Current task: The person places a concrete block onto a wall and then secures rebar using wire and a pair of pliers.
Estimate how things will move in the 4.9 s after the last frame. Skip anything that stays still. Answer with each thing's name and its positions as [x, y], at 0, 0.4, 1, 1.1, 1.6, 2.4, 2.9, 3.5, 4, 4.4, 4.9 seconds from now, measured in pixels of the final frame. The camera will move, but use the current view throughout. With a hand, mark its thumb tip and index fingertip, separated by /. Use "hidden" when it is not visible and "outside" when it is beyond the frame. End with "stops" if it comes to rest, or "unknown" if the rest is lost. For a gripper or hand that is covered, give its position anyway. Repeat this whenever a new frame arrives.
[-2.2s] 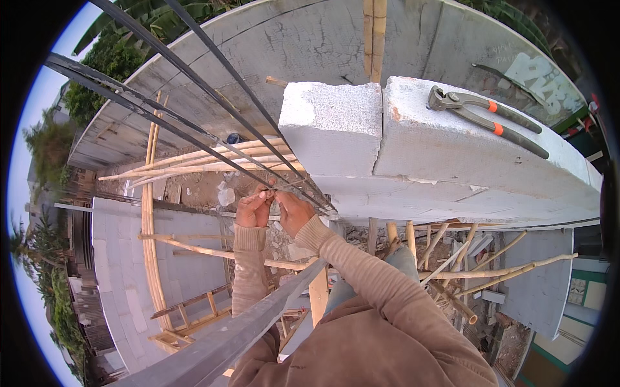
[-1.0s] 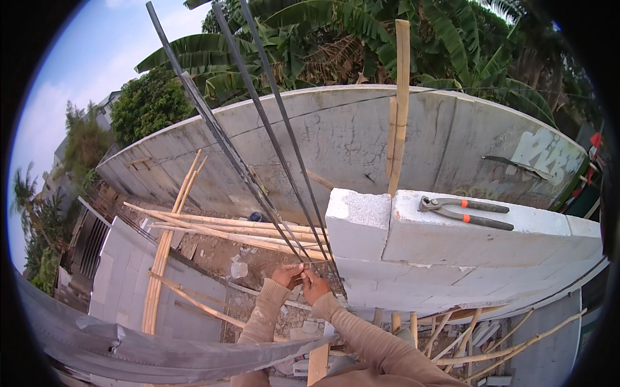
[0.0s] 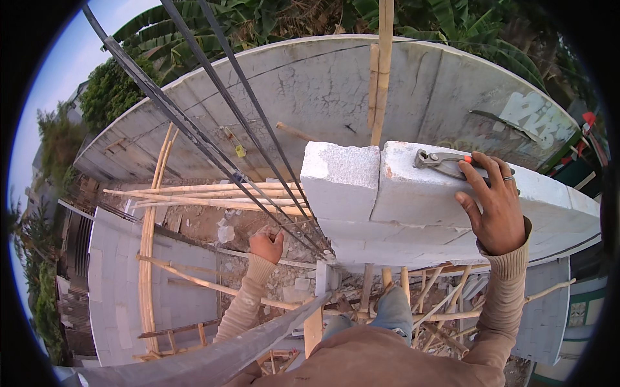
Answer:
pliers with orange-banded handles: [457, 165] [466, 193] [347, 280] [338, 282] [305, 264] [304, 275] [292, 260] [300, 259] stops
thin tie wire: [274, 232] [279, 232] [275, 233] [277, 232] [276, 233] [278, 234] [278, 231] [288, 232] stops
left hand: [282, 235]/[273, 233] [277, 229]/[282, 230] [282, 235]/[279, 233] [281, 235]/[280, 232] [280, 240]/[278, 232] [278, 239]/[276, 231] [277, 243]/[277, 232] [290, 236]/[289, 240] [294, 233]/[293, 244] [297, 236]/[287, 249] [300, 238]/[287, 248]
right hand: [460, 197]/[472, 161] [463, 217]/[483, 191] [350, 306]/[346, 287] [340, 305]/[336, 286] [310, 286]/[304, 278] [309, 294]/[301, 285] [299, 285]/[290, 271] [302, 282]/[293, 271] [301, 280]/[295, 264] [302, 281]/[297, 265] [302, 280]/[297, 256]

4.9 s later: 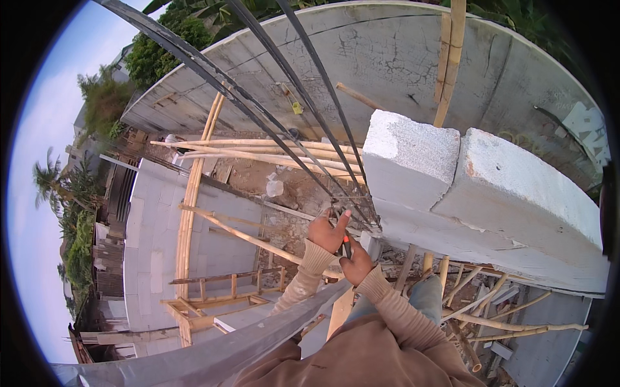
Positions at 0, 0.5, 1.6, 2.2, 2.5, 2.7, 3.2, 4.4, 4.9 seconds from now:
thin tie wire: [336, 208] [335, 209] [325, 197] [327, 200] [324, 202] [330, 207] [329, 209] [330, 212] [328, 214]
left hand: [349, 213]/[333, 221] [346, 213]/[334, 225] [316, 186]/[326, 183] [316, 188]/[331, 195] [311, 193]/[322, 196] [323, 206]/[346, 210] [325, 212]/[331, 218] [325, 217]/[331, 224] [326, 222]/[327, 219]
right hand: [343, 258]/[343, 232] [342, 256]/[340, 233] [330, 260]/[335, 242] [342, 262]/[344, 251] [336, 259]/[335, 258] [329, 259]/[331, 262] [335, 264]/[336, 264] [336, 268]/[334, 259] [333, 257]/[343, 249]

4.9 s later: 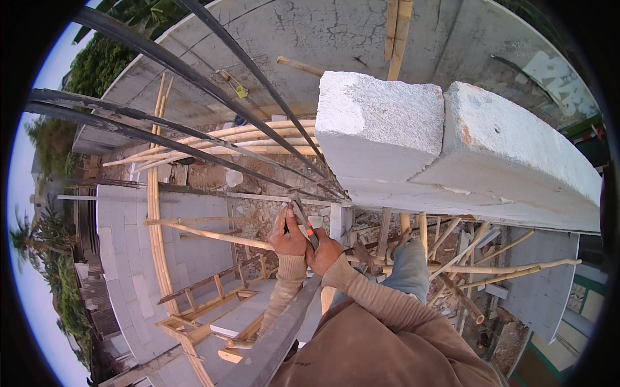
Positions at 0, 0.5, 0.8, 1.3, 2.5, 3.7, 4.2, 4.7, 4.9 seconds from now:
pliers with orange-banded handles: [307, 228] [308, 223] [307, 223] [314, 230] [531, 174] [538, 138] stops
thin tie wire: [290, 201] [290, 202] [290, 201] [291, 207] [298, 223] [327, 211] [337, 214] [339, 201] [338, 200]
left hand: [289, 211]/[289, 207] [292, 212]/[288, 206] [292, 212]/[288, 206] [294, 218]/[290, 210] [303, 223]/[311, 217] [330, 215]/[333, 212] [334, 215]/[330, 203] [326, 179]/[314, 170] [324, 177]/[317, 171]
right hand: [305, 245]/[315, 234] [306, 240]/[310, 233] [304, 238]/[307, 229] [316, 251]/[317, 259] [534, 227]/[572, 167] [544, 195]/[571, 172] [348, 229]/[346, 223] [361, 223]/[359, 229] [358, 221]/[353, 224]

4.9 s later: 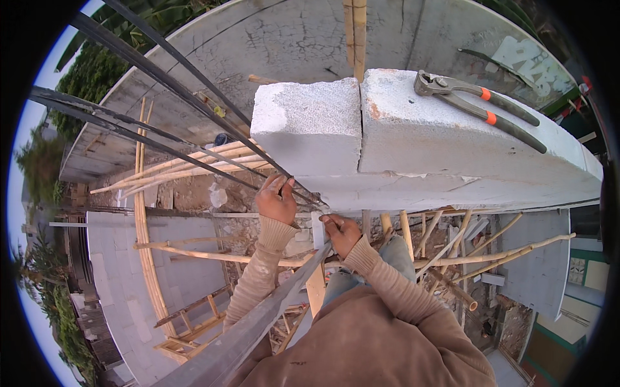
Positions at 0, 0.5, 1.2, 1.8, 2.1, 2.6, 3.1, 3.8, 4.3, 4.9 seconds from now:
thin tie wire: [306, 201] [300, 198] [291, 186] [290, 186] [290, 187] [287, 187] [284, 188] [293, 186] stops
left hand: [290, 181]/[283, 177] [288, 190]/[285, 187] [287, 187]/[284, 184] [286, 186]/[283, 185] [288, 189]/[286, 192] [280, 192]/[282, 198] [280, 189]/[278, 190] [285, 190]/[284, 189] [290, 188]/[288, 187] [291, 187]/[289, 187]
right hand: [328, 220]/[324, 224] [318, 207]/[314, 197] [302, 195]/[295, 185] [299, 193]/[298, 184] [295, 194]/[296, 192] [290, 188]/[296, 192] [293, 189]/[295, 192] [302, 188]/[300, 197] [300, 195]/[305, 190] [306, 194]/[304, 198]

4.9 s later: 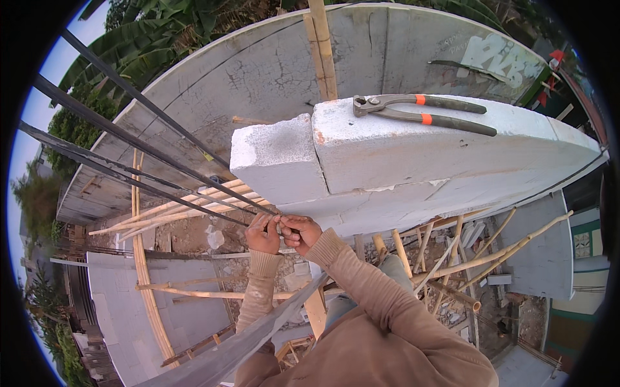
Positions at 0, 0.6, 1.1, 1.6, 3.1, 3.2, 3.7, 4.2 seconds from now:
pliers with orange-banded handles: [417, 109] [421, 111] [404, 269] [340, 256] [312, 247] [309, 247] [305, 235] [304, 231]
right hand: [289, 223]/[289, 226] [456, 142]/[462, 92] [392, 293]/[406, 273] [355, 275]/[338, 257] [326, 265]/[320, 259] [324, 268]/[317, 258] [316, 250]/[322, 232] [308, 241]/[316, 230]

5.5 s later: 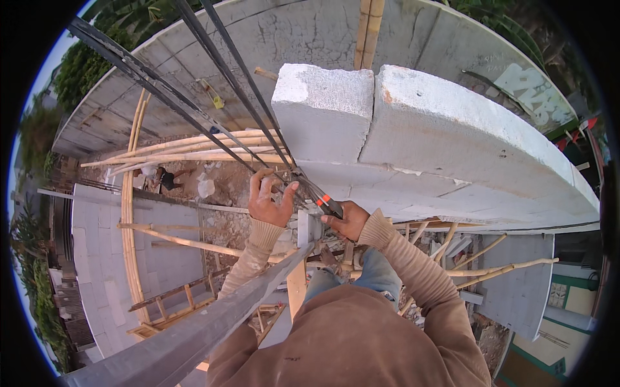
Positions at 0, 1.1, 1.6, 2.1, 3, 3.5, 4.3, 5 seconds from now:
pliers with orange-banded handles: [321, 198] [374, 236] [495, 119] [490, 112] [506, 121] stops
left hand: [291, 183]/[281, 182] [244, 207]/[260, 215] [204, 271]/[217, 259] [323, 276]/[344, 266] [411, 175]/[410, 182] [215, 135]/[221, 119] [153, 99]/[185, 91] [119, 105]/[161, 107]
right hand: [323, 219]/[335, 226] [385, 249]/[386, 222] [500, 152]/[516, 116] [502, 133]/[513, 105] [530, 161]/[538, 126] [378, 75]/[365, 51] [158, 62]/[170, 71] [158, 58]/[168, 52]

